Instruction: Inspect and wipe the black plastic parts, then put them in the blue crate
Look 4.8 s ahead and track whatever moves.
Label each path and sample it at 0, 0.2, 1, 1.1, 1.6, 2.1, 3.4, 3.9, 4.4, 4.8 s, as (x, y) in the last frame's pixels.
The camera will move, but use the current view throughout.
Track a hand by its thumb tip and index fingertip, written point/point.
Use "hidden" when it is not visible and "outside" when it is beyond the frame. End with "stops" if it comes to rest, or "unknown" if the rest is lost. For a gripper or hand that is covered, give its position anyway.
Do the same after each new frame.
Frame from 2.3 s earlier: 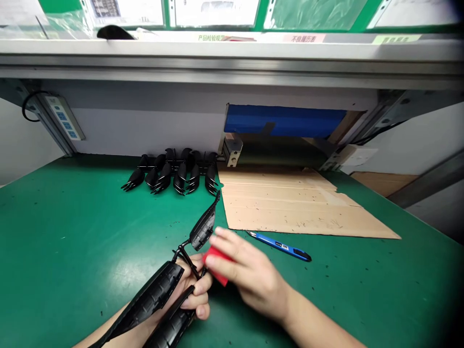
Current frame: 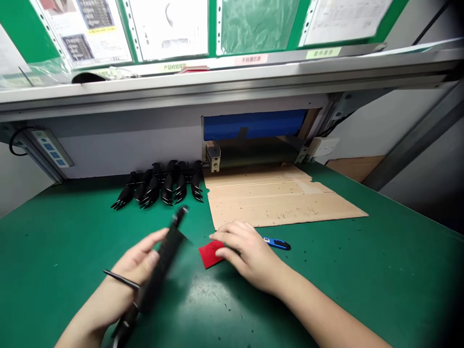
curved black plastic part: (164, 261) (200, 286) (216, 304) (233, 240) (213, 247) (182, 270) hidden hidden (199, 260) (194, 264)
curved black plastic part: (125, 327) (221, 337) (200, 242) (198, 232) (211, 287) (181, 276) hidden (174, 260) stops
curved black plastic part: hidden hidden outside (140, 330) (175, 218) (129, 264) (130, 234) (143, 240) (156, 246) (182, 274)
thin black plastic runner: (127, 282) (175, 309) (177, 318) (161, 259) (189, 241) (143, 220) hidden (4, 234) hidden hidden
left hand: (161, 252)/(170, 232) (191, 294)/(187, 243) (180, 325)/(155, 316) (161, 247)/(157, 265) (181, 252)/(183, 267) (125, 221)/(133, 234) (116, 241)/(151, 231) (31, 216)/(47, 215) (150, 234)/(182, 245) (187, 261)/(193, 283)
right hand: (216, 250)/(209, 239) (202, 302)/(202, 263) (223, 298)/(224, 294) (222, 252)/(225, 251) (208, 254)/(208, 236) (188, 294)/(179, 262) unknown

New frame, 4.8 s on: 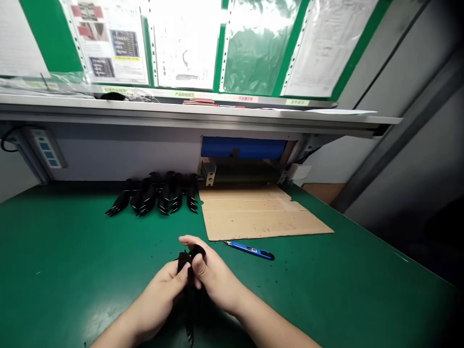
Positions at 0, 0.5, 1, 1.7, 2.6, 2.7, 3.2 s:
blue utility knife: (250, 250) (250, 231) (226, 262) (235, 263) (235, 258) (238, 258) (239, 267)
curved black plastic part: (197, 266) (185, 281) (189, 295) (192, 303) (188, 298) (187, 299) (193, 299)
curved black plastic part: (186, 276) (188, 268) hidden hidden (199, 287) (199, 288) hidden
left hand: (191, 263)/(195, 284) (193, 261)/(197, 285) (195, 276)/(195, 302) (202, 286)/(206, 310) (191, 274)/(189, 262) (190, 272)/(187, 260) (193, 275)/(194, 263)
right hand: (197, 253)/(182, 240) (240, 226)/(238, 232) (206, 277)/(203, 271) (202, 284)/(216, 284) (205, 295)/(212, 272) (204, 293)/(213, 272) (196, 289)/(215, 284)

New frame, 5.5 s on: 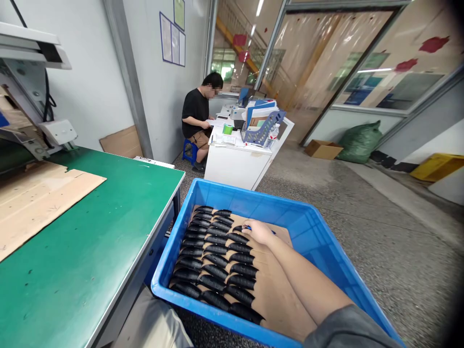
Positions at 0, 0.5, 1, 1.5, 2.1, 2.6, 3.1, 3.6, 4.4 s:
blue utility knife: (250, 228) (204, 233) (62, 250) hidden hidden hidden hidden hidden hidden

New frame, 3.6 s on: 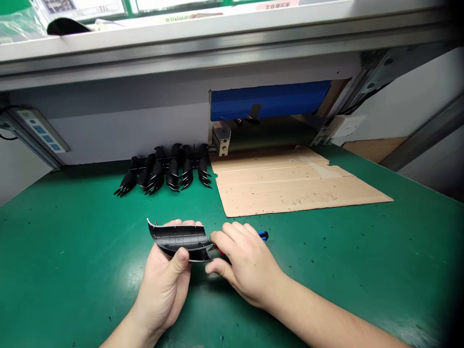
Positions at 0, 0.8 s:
curved black plastic part: (180, 238) (180, 250)
curved black plastic part: (190, 254) (189, 265)
left hand: (184, 241)/(181, 223) (185, 258)/(178, 231)
right hand: (213, 263)/(215, 249) (204, 267)/(225, 275)

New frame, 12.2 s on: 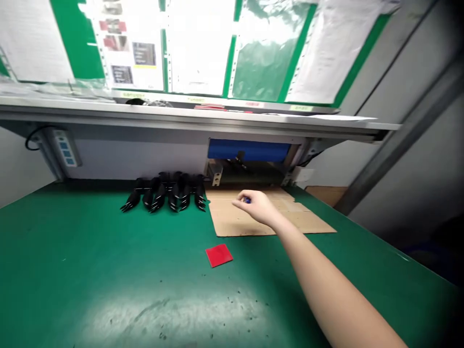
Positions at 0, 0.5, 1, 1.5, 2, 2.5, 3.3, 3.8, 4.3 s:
red wiping cloth: (219, 255) (219, 255) (219, 255) (219, 255) (218, 244) (216, 251) (212, 257) (219, 248) (229, 252)
blue utility knife: (247, 200) (264, 212) (284, 227) (278, 237) (261, 240) stops
black plastic parts on a runner: (241, 162) (243, 163) (259, 196) (168, 225) (168, 233) (197, 247) (201, 252) (207, 254) (211, 253)
right hand: (234, 196)/(241, 205) (241, 167)/(244, 168) (263, 222)/(266, 234) (242, 247)/(237, 237) (218, 249)/(215, 240) (218, 261)/(214, 242) (216, 262)/(208, 252) (233, 248)/(216, 250) (235, 239)/(229, 235)

